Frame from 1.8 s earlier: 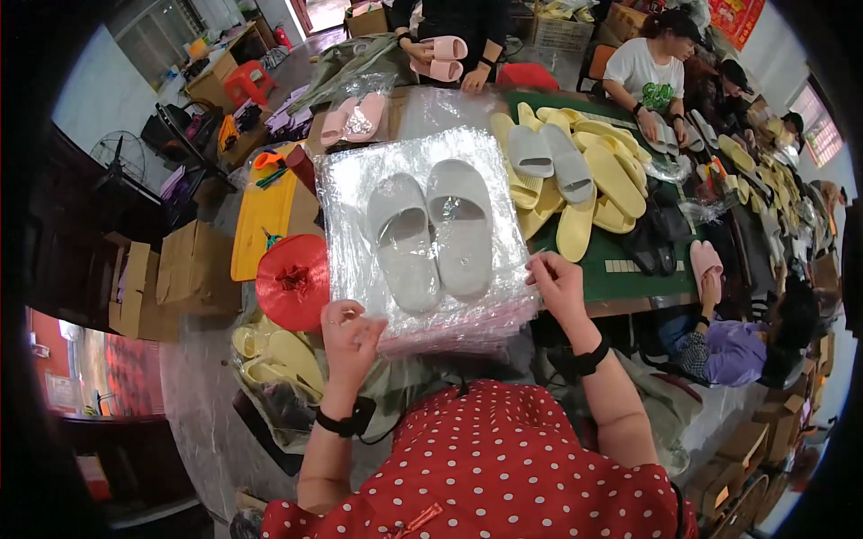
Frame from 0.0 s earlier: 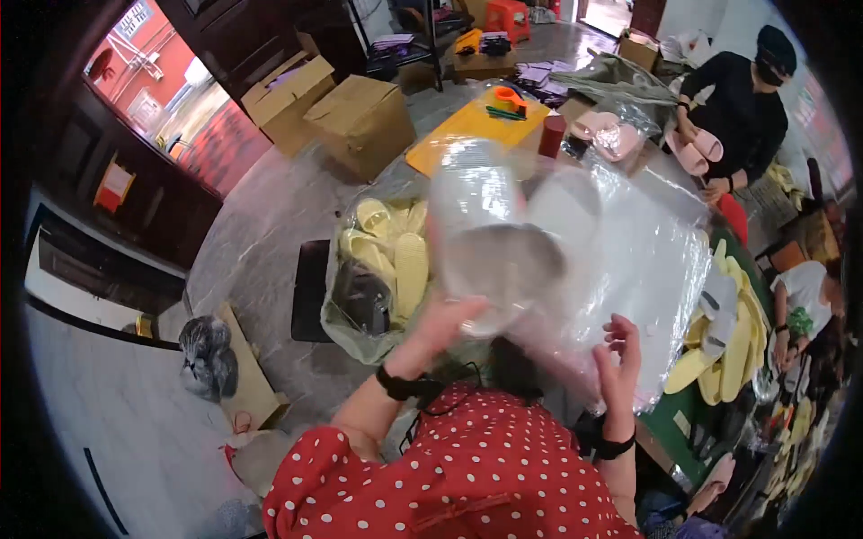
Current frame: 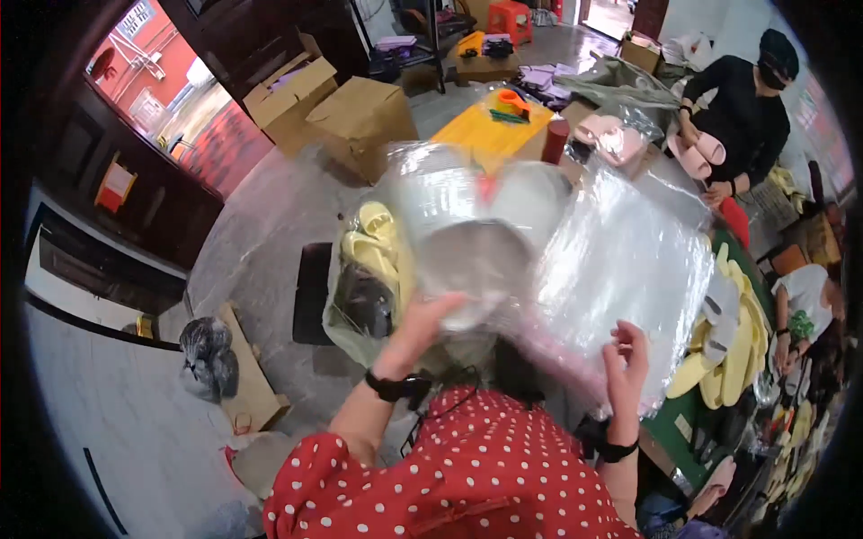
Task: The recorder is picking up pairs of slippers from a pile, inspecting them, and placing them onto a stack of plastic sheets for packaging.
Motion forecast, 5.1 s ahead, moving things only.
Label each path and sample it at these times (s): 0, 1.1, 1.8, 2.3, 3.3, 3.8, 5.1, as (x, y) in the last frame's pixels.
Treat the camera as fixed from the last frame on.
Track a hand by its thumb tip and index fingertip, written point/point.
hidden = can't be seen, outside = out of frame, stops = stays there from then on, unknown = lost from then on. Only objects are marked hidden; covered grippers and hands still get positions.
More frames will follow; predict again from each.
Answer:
bagged pair of gray slippers: (483, 232) (386, 282) stops
pair of gray slippers: (721, 318) (721, 318) (719, 302) (715, 315) (653, 376) (656, 360) (665, 347)
left hand: (458, 295)/(464, 286) (425, 265)/(419, 249) (564, 355)/(576, 309) (569, 356)/(581, 309) (580, 354)/(595, 310) (580, 353)/(589, 307) (594, 352)/(610, 298)
right hand: (605, 346)/(618, 325) (670, 409)/(672, 410) (700, 283)/(722, 277) (683, 328)/(704, 314) (654, 380)/(651, 387) (636, 367)/(648, 365) (670, 346)/(673, 349)

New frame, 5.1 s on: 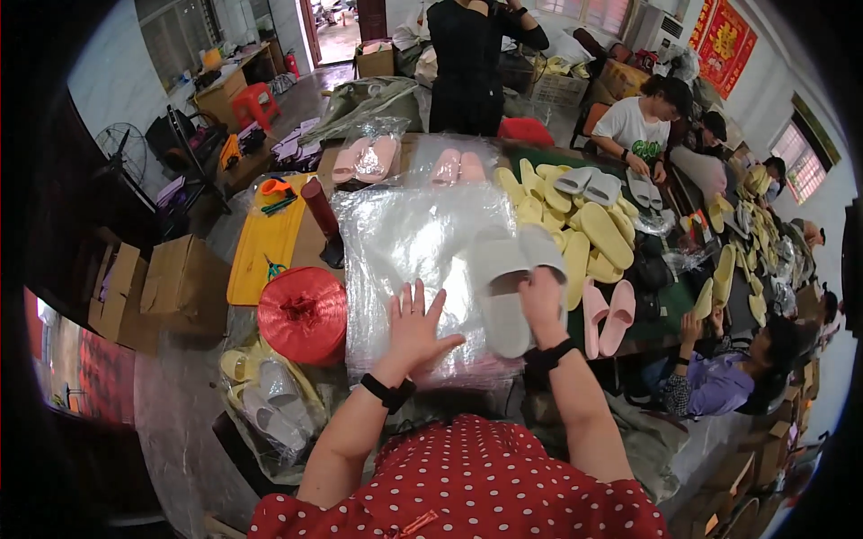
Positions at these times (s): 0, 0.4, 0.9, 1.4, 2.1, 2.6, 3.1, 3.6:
pair of gray slippers: (519, 286) (593, 329) (512, 370) (455, 282) (441, 270) (441, 270) (446, 281) (436, 270)
left hand: (460, 339)/(438, 290) (439, 336)/(443, 304) (442, 300)/(446, 283) (474, 344)/(491, 319) (383, 362)/(374, 326) (411, 398)/(391, 352) (389, 329)/(390, 340) (399, 322)/(386, 331)
right hand: (524, 282)/(530, 280) (604, 330)/(607, 314) (526, 384)/(528, 365) (461, 300)/(465, 293) (553, 340)/(550, 311) (538, 333)/(535, 333) (533, 290)/(536, 291) (472, 307)/(479, 295)

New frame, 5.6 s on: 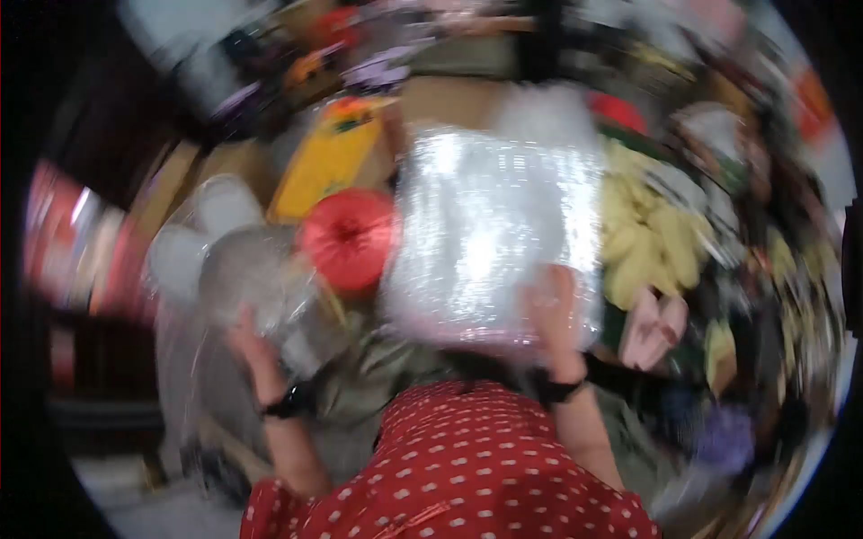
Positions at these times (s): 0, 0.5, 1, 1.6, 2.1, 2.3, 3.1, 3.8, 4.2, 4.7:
pair of gray slippers: (229, 256) (322, 332) (334, 339) hidden hidden hidden hidden hidden hidden hidden
clear plastic bag: (235, 264) (319, 336) (334, 341) hidden hidden hidden hidden hidden hidden hidden
pair of pink slippers: (653, 327) (653, 327) (653, 327) (653, 327) (645, 322) (646, 314) (604, 302) (637, 313) (522, 271) (575, 265)
left hand: (242, 310)/(238, 305) (332, 365)/(321, 357) (366, 357)/(363, 344) (332, 350)/(340, 357) (464, 294)/(460, 261) (494, 309)/(493, 268) (491, 309)/(484, 270) (486, 327)/(485, 276) (489, 339)/(493, 284) (491, 339)/(493, 281)
right hand: (528, 291)/(544, 271) (543, 288)/(550, 278) (546, 291)/(552, 282) (567, 302)/(576, 293) (633, 327)/(649, 328) (643, 320)/(647, 321) (587, 316)/(607, 307) (640, 318)/(644, 310) (530, 288)/(538, 270) (578, 269)/(583, 267)

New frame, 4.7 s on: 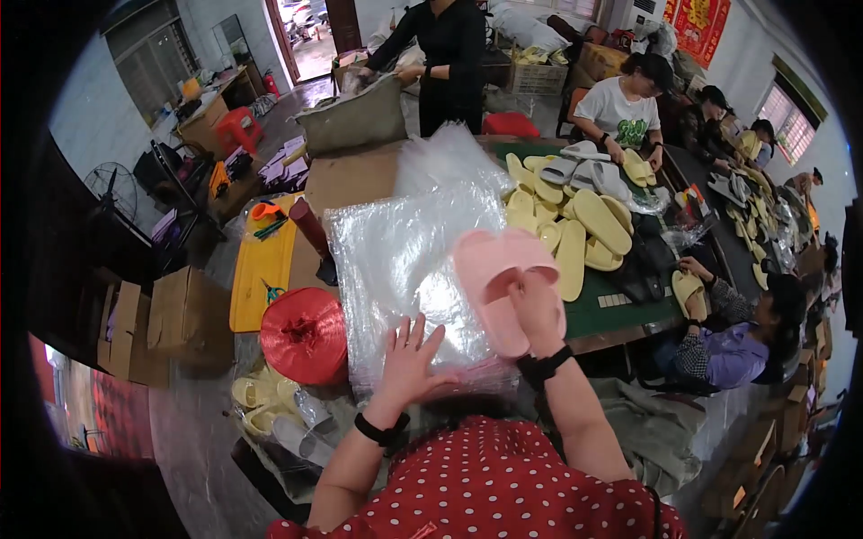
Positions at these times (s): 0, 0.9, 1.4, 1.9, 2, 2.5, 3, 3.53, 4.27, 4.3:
pair of pink slippers: (508, 286) (516, 368) (448, 284) (434, 280) (434, 280) (434, 280) (435, 292) (437, 284) stops
clear plastic bag: (418, 283) (422, 278) (436, 280) (433, 287) (433, 290) (435, 293) (431, 291) (434, 290) (428, 280) (426, 281)
left hand: (457, 378)/(439, 327) (439, 320)/(440, 296) (472, 361)/(489, 329) (398, 385)/(386, 354) (392, 387)/(384, 356) (403, 408)/(396, 379) (387, 355)/(393, 367) (405, 345)/(378, 328) (428, 341)/(385, 319) (423, 343)/(383, 320)
right hand: (514, 288)/(518, 283) (527, 378)/(534, 370) (447, 317)/(445, 297) (543, 346)/(537, 330) (557, 329)/(550, 309) (536, 336)/(533, 332) (528, 298)/(529, 299) (462, 340)/(449, 326) (468, 314)/(477, 304) (469, 314)/(476, 305)

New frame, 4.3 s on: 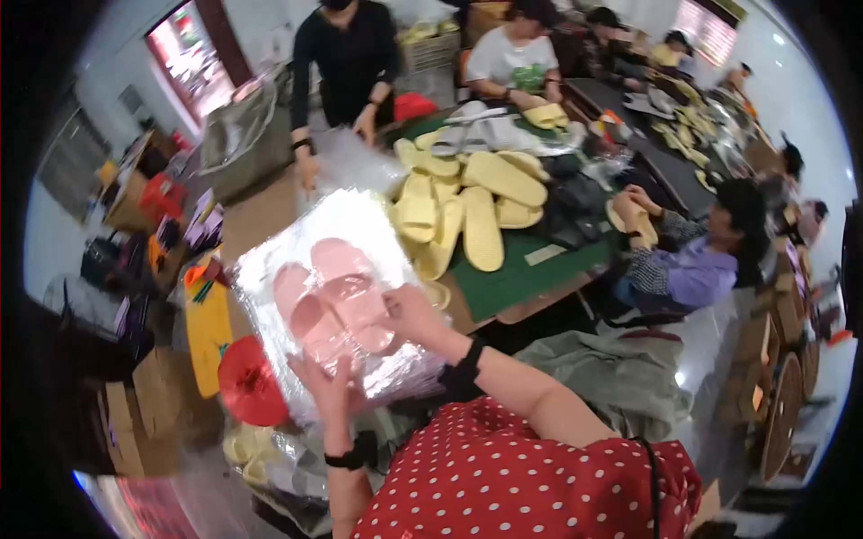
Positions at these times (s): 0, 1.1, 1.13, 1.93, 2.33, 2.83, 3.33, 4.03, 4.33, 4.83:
pair of pink slippers: (333, 303) (288, 315) (284, 317) (269, 490) (314, 455) (328, 448) hidden hidden hidden hidden
clear plastic bag: (333, 299) (291, 311) (287, 313) (281, 492) (323, 455) (334, 446) hidden hidden hidden hidden
pair of yellow slippers: (425, 222) (425, 222) (425, 222) (425, 222) (425, 222) (425, 222) (425, 222) (427, 206) (457, 171) (538, 188)
left hand: (345, 360)/(306, 348) (299, 385)/(297, 366) (299, 387)/(298, 367) (299, 509)/(289, 506) (340, 476)/(333, 472) (348, 457)/(351, 460) (280, 441)/(266, 437) (382, 369)/(354, 343) (377, 371)/(351, 343) (376, 364)/(353, 336)
right hand: (375, 321)/(382, 309) (343, 347)/(348, 316) (340, 351)/(346, 322) (390, 319)/(386, 309) (380, 326)/(379, 320) (380, 328)/(379, 322) (485, 268)/(487, 261) (429, 226)/(431, 207) (457, 189)/(462, 189) (548, 197)/(548, 192)

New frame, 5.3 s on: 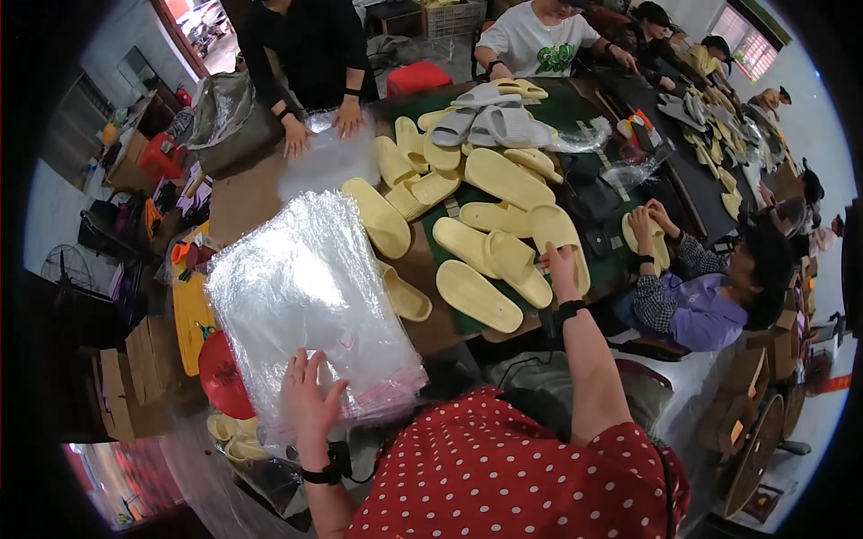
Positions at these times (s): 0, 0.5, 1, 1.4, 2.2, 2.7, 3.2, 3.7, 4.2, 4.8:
pair of yellow slippers: (542, 259) (522, 244) (481, 258) (495, 224) (341, 321) (336, 313) (320, 310) (414, 280) (475, 351) (404, 405)
left hand: (340, 385)/(317, 356) (340, 386)/(316, 356) (346, 382)/(321, 353) (351, 379)/(324, 348) (349, 397)/(326, 361) (351, 394)/(327, 359) (351, 398)/(324, 360) (355, 385)/(316, 344) (365, 392)/(352, 356) (332, 376)/(334, 354)
right hand: (545, 243)/(550, 241) (529, 254)/(537, 239) (477, 263)/(492, 258) (508, 245)/(511, 235) (334, 330)/(339, 294) (327, 315)/(329, 299) (306, 318)/(326, 300) (414, 279)/(431, 284) (492, 351)/(499, 342) (432, 419)/(423, 399)

